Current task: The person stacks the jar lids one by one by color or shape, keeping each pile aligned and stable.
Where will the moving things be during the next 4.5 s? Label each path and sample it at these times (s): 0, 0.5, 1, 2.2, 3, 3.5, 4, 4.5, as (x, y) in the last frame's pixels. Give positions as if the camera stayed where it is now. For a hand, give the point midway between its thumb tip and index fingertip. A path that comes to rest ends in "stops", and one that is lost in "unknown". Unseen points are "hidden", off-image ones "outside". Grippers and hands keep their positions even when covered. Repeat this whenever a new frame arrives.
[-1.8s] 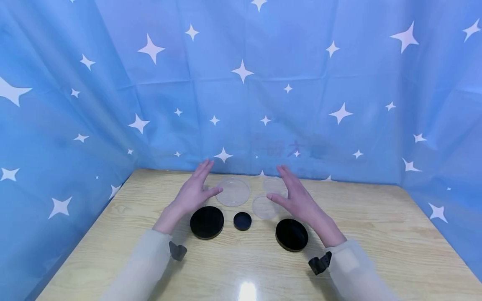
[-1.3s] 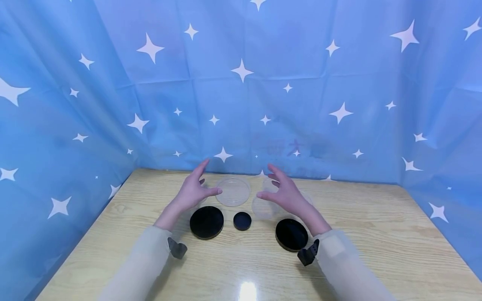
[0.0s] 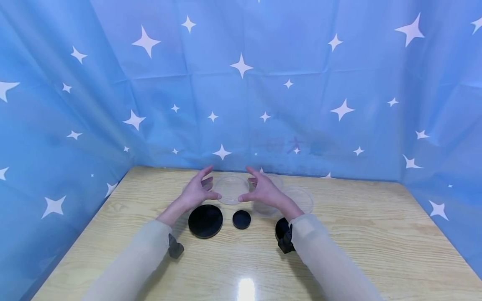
left hand: (222, 181) (224, 182) (224, 183) (228, 186) stops

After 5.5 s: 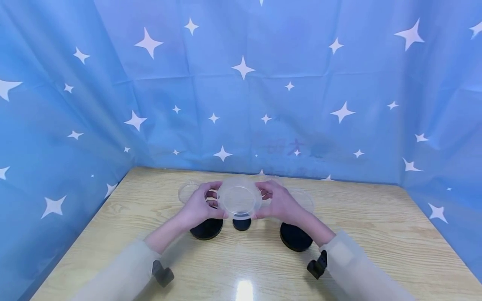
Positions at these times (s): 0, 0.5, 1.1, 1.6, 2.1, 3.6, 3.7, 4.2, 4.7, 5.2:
large clear round lid: (240, 198) (243, 227) (240, 252) (239, 261) (237, 261) stops
left hand: (231, 199) (230, 229) (228, 255) (225, 262) (225, 262) (229, 250) (235, 245) (275, 216) (289, 199) (290, 193)
right hand: (259, 200) (263, 228) (261, 252) (260, 258) (260, 259) (265, 254) (271, 249) (310, 216) (332, 200) (332, 202)

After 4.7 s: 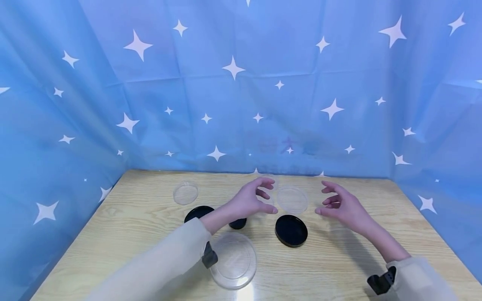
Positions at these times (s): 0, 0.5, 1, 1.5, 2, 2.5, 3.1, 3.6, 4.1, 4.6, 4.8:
right hand: (325, 195) (325, 198) (317, 198) (311, 199) stops

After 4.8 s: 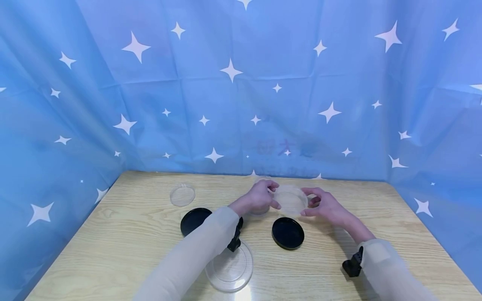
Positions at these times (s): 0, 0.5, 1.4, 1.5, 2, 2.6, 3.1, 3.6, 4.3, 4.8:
medium clear round lid: (290, 200) (287, 195) (261, 213) (257, 215) (239, 236) (231, 252) (229, 257) stops
left hand: (286, 197) (283, 194) (255, 211) (250, 215) (230, 236) (221, 251) (219, 258) (216, 260) (219, 261) (221, 251)
right hand: (307, 201) (306, 197) (280, 213) (276, 216) (259, 235) (250, 249) (249, 255) (246, 257) (247, 256) (248, 247)

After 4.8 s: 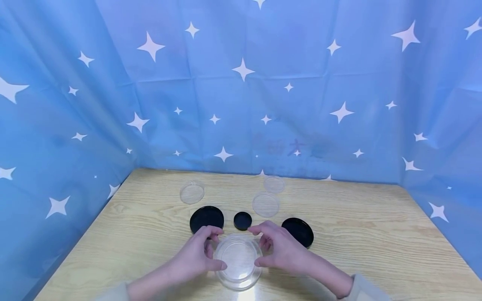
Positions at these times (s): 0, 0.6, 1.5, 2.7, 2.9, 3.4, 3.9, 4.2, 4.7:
left hand: (230, 250) (244, 211) (260, 192) (265, 200) stops
right hand: (257, 247) (275, 217) (286, 199) (283, 205) (281, 205) stops

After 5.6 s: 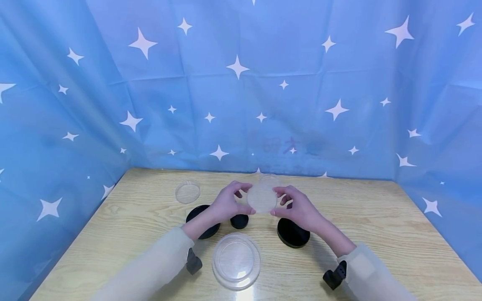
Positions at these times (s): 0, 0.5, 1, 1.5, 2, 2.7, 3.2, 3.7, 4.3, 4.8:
small clear round lid: (262, 198) (253, 208) (243, 218) (235, 235) (230, 247) (231, 252) stops
left hand: (260, 198) (250, 208) (240, 218) (230, 236) (226, 247) (226, 252) stops
right hand: (278, 200) (270, 209) (260, 220) (251, 236) (245, 249) (247, 252) stops

